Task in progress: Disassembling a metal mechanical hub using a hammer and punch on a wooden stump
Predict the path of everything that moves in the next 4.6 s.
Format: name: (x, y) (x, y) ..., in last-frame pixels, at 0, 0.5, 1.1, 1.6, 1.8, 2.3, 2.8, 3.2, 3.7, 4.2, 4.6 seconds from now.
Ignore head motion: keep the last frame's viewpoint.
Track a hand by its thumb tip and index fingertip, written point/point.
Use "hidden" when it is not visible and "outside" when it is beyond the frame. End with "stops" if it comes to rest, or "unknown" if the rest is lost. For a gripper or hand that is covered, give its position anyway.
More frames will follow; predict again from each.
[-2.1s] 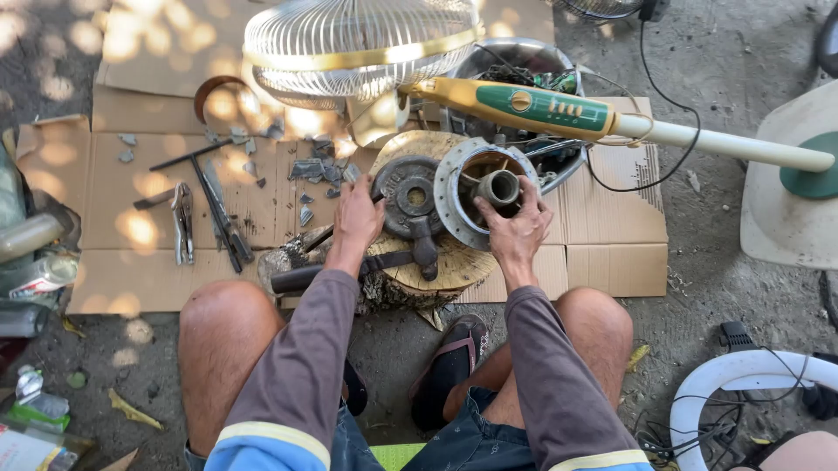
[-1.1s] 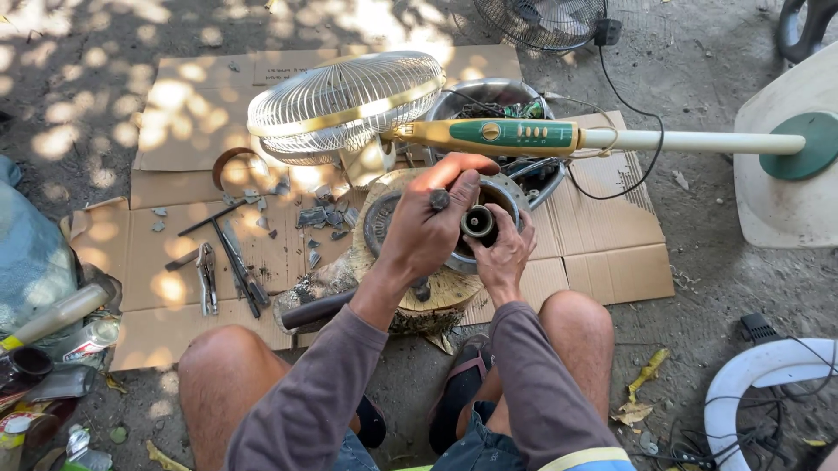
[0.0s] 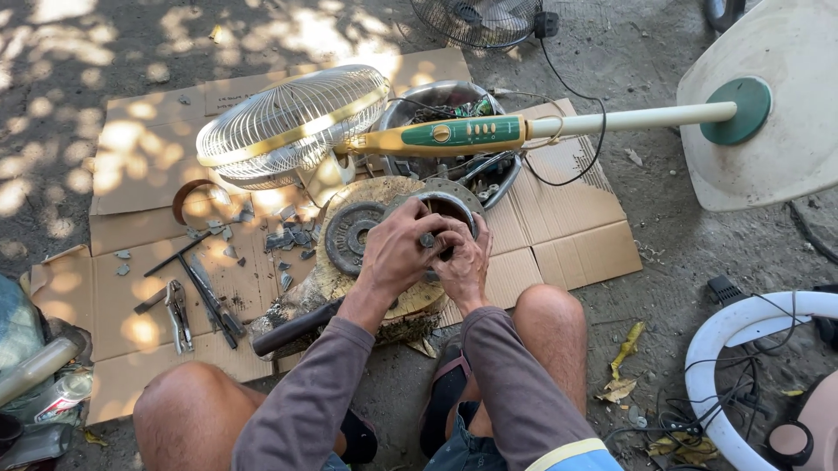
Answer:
silver metal wheel hub: (436, 225) (436, 226) (431, 226) (428, 222) (432, 228) (434, 233) (441, 229) (442, 230) stops
black-handled ball-peen hammer: (327, 315) (327, 315) (327, 315) (327, 315) (327, 315) (340, 308) (368, 313) (422, 293) (258, 312) (413, 283) (418, 292)
long steel punch rod: (427, 241) (433, 235) (444, 235) (449, 235) (455, 236) (447, 239) (439, 236) (438, 236) (437, 236) hidden hidden
left hand: (451, 233)/(443, 230) (453, 226)/(442, 230) (452, 229)/(444, 235) (466, 226)/(453, 226) (469, 247)/(456, 223) (353, 323)/(331, 306) (364, 334)/(365, 328) (427, 308)/(424, 310) (363, 410)/(386, 365) (418, 300)/(417, 288) (418, 302)/(417, 311)
right hand: (429, 254)/(437, 240) (431, 257)/(440, 232) (460, 214)/(461, 198) (421, 216)/(420, 183) (428, 219)/(429, 195) (434, 225)/(413, 206) (433, 222)/(417, 215) (420, 223)/(415, 213) (436, 225)/(421, 215) (422, 220)/(413, 211) (427, 223)/(416, 200)

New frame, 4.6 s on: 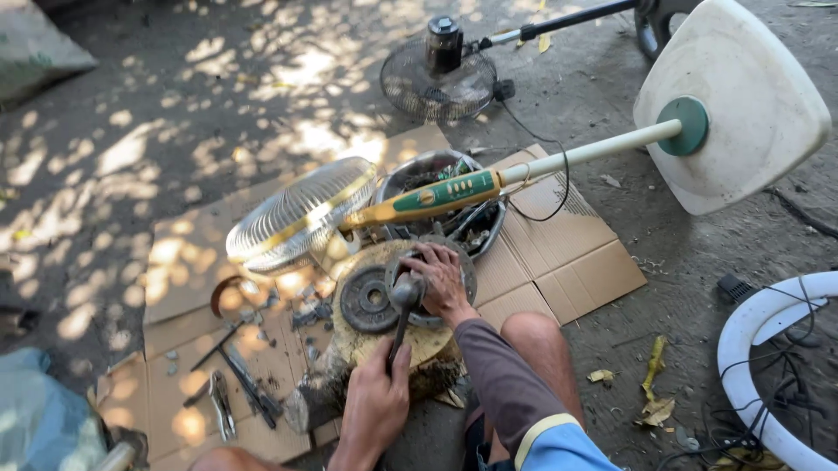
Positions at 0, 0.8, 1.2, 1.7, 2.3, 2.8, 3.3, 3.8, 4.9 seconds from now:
black-handled ball-peen hammer: (398, 336) (376, 338) (375, 352) (379, 366) (384, 386) (389, 392) (391, 396) (395, 394) (344, 386)
long steel punch rod: hidden hidden (428, 277) (437, 275) (442, 279) (433, 290) (445, 268) (434, 285) (421, 283)
left hand: (403, 347)/(405, 356) (384, 356)/(383, 347) (386, 362)/(395, 377) (391, 371)/(398, 380) (392, 394)/(400, 404) (398, 401)/(405, 408) (398, 406)/(404, 413) (404, 401)/(411, 406) (329, 459)/(327, 463)
right hand: (412, 276)/(398, 257) (398, 278)/(384, 255) (404, 266)/(402, 284) (417, 264)/(410, 282) (425, 264)/(409, 285) (408, 271)/(408, 291) (434, 249)/(409, 270) (414, 267)/(398, 284) (404, 266)/(397, 286)

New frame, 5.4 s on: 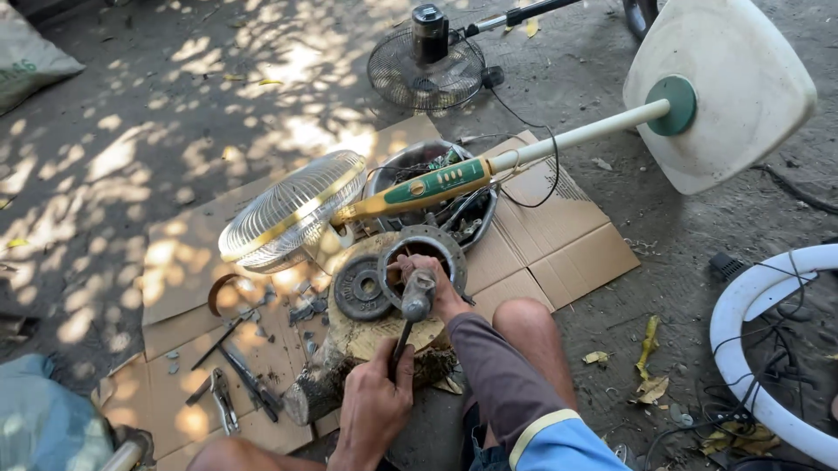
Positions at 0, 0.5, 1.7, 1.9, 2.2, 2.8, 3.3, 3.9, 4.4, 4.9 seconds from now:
silver metal wheel hub: (422, 267) (422, 267) (422, 267) (422, 267) (422, 267) (422, 267) (418, 277) (417, 273) (434, 271) (447, 261)
black-handled ball-peen hammer: (402, 340) (346, 339) (368, 343) (394, 314) (376, 319) (374, 319) (360, 335) stops
long steel punch rod: (415, 278) (414, 277) (448, 261) (445, 265) (445, 262) (439, 263) (433, 268) (434, 266) (438, 267) (442, 267)
left hand: (408, 353)/(406, 351) (370, 365)/(363, 342) (398, 350)/(405, 337) (415, 314)/(420, 324) (395, 320)/(402, 321) (387, 324)/(386, 325) (443, 343)/(436, 341) (327, 333)/(325, 330) (456, 316)/(422, 259) (440, 300)/(422, 266)
right hand: (398, 258)/(392, 274) (396, 263)/(407, 286) (449, 243)/(456, 268) (452, 244)/(461, 271) (453, 240)/(458, 267) (448, 237)/(461, 263) (440, 242)/(452, 268) (443, 237)/(457, 265) (452, 236)/(465, 267) (428, 248)/(429, 280)

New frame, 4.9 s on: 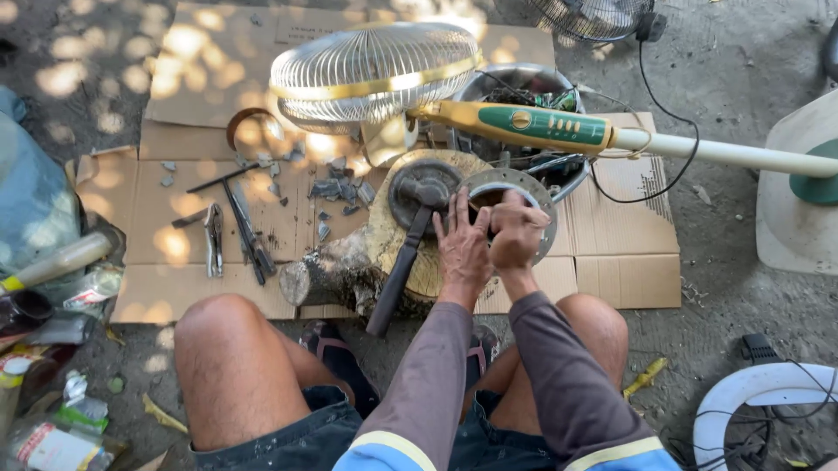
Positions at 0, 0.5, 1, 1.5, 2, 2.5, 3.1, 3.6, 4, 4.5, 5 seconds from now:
silver metal wheel hub: (507, 216) (500, 224) (489, 219) (490, 223) (486, 229) (479, 231) (486, 225) (486, 219) (490, 231) (478, 228) (478, 228)
black-handled ball-peen hammer: (407, 249) (396, 246) (459, 261) (462, 277) (460, 256) (454, 250) (459, 273) (441, 268) (430, 282) stops
long steel punch rod: (516, 224) (519, 226) (518, 219) (520, 228) (512, 231) (514, 230) (516, 230) (527, 215) (580, 225) (599, 204) (543, 196)
left hand: (484, 252)/(484, 210) (402, 256)/(386, 244) (465, 268)/(464, 266) (463, 284)/(462, 277) (458, 271)/(454, 269) (450, 265)/(444, 267) (456, 290)/(457, 291) (441, 286)/(434, 293) (430, 298)/(431, 306) (438, 297)/(436, 311) (443, 300)/(443, 312)
right hand: (511, 198)/(496, 231) (561, 201)/(549, 235) (560, 201)/(547, 235) (553, 208)/(549, 236) (546, 210)/(542, 235) (524, 207)/(502, 237) (562, 216)/(548, 243) (593, 196)/(579, 227) (699, 212)/(671, 244) (579, 161)/(583, 184) (513, 199)/(537, 183)

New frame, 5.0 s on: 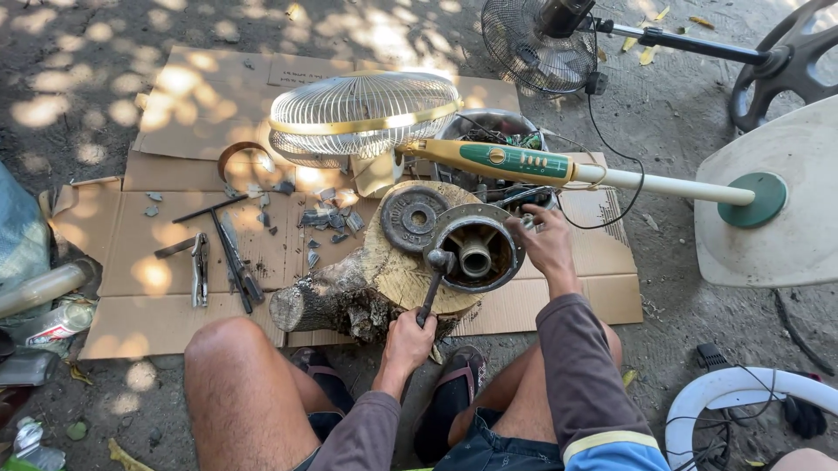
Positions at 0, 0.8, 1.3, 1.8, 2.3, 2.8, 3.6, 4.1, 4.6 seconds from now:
silver metal wheel hub: (475, 247) (475, 247) (475, 247) (475, 247) (487, 259) (503, 290) (503, 261) (498, 264) (499, 268)
black-handled ball-peen hammer: (428, 301) (441, 300) (437, 309) (432, 319) (423, 296) (404, 253) (409, 245) (381, 225) (382, 250)
long steel punch rod: (528, 220) (404, 204) (367, 236) (369, 223) hidden hidden hidden hidden hidden
left hand: (434, 318)/(433, 331) (445, 314)/(444, 327) (451, 325)/(446, 324) (442, 322)/(440, 323) (433, 311)/(438, 318) (420, 258)/(415, 272) (420, 259)/(412, 268) (391, 230)/(389, 242) (391, 262)/(386, 266)
right hand: (502, 222)/(522, 208) (456, 145)/(449, 203) (403, 176)/(405, 221) (362, 225)/(368, 226) (518, 210)/(517, 240) (524, 269)/(522, 264) (533, 258)/(530, 252) (525, 257)/(527, 249) (521, 262)/(525, 256)

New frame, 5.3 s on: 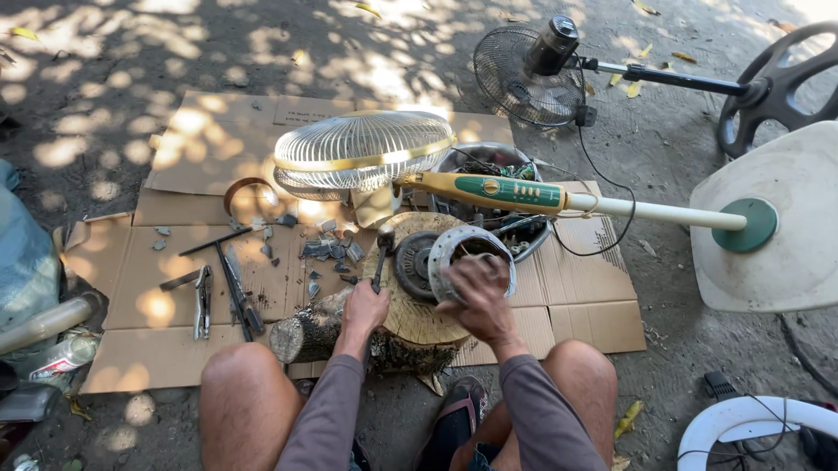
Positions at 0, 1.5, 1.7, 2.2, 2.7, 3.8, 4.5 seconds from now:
silver metal wheel hub: (471, 266) (482, 288) (470, 287) (479, 290) (475, 285) (465, 289) (463, 283)
black-handled ball-peen hammer: (377, 277) (411, 281) (409, 285) (393, 307) (402, 309) (407, 299) (418, 290)
left hand: (385, 293)/(383, 300) (414, 303)/(411, 303) (413, 304)/(409, 302) (400, 327)/(395, 324) (403, 324)/(406, 328) (415, 316)/(416, 316) (423, 307)/(419, 297)
right hand: (429, 309)/(438, 266) (505, 257)/(526, 258) (500, 274)/(507, 270) (491, 279)/(503, 276) (488, 283)/(495, 273) (469, 284)/(473, 282) (474, 284)/(479, 281)

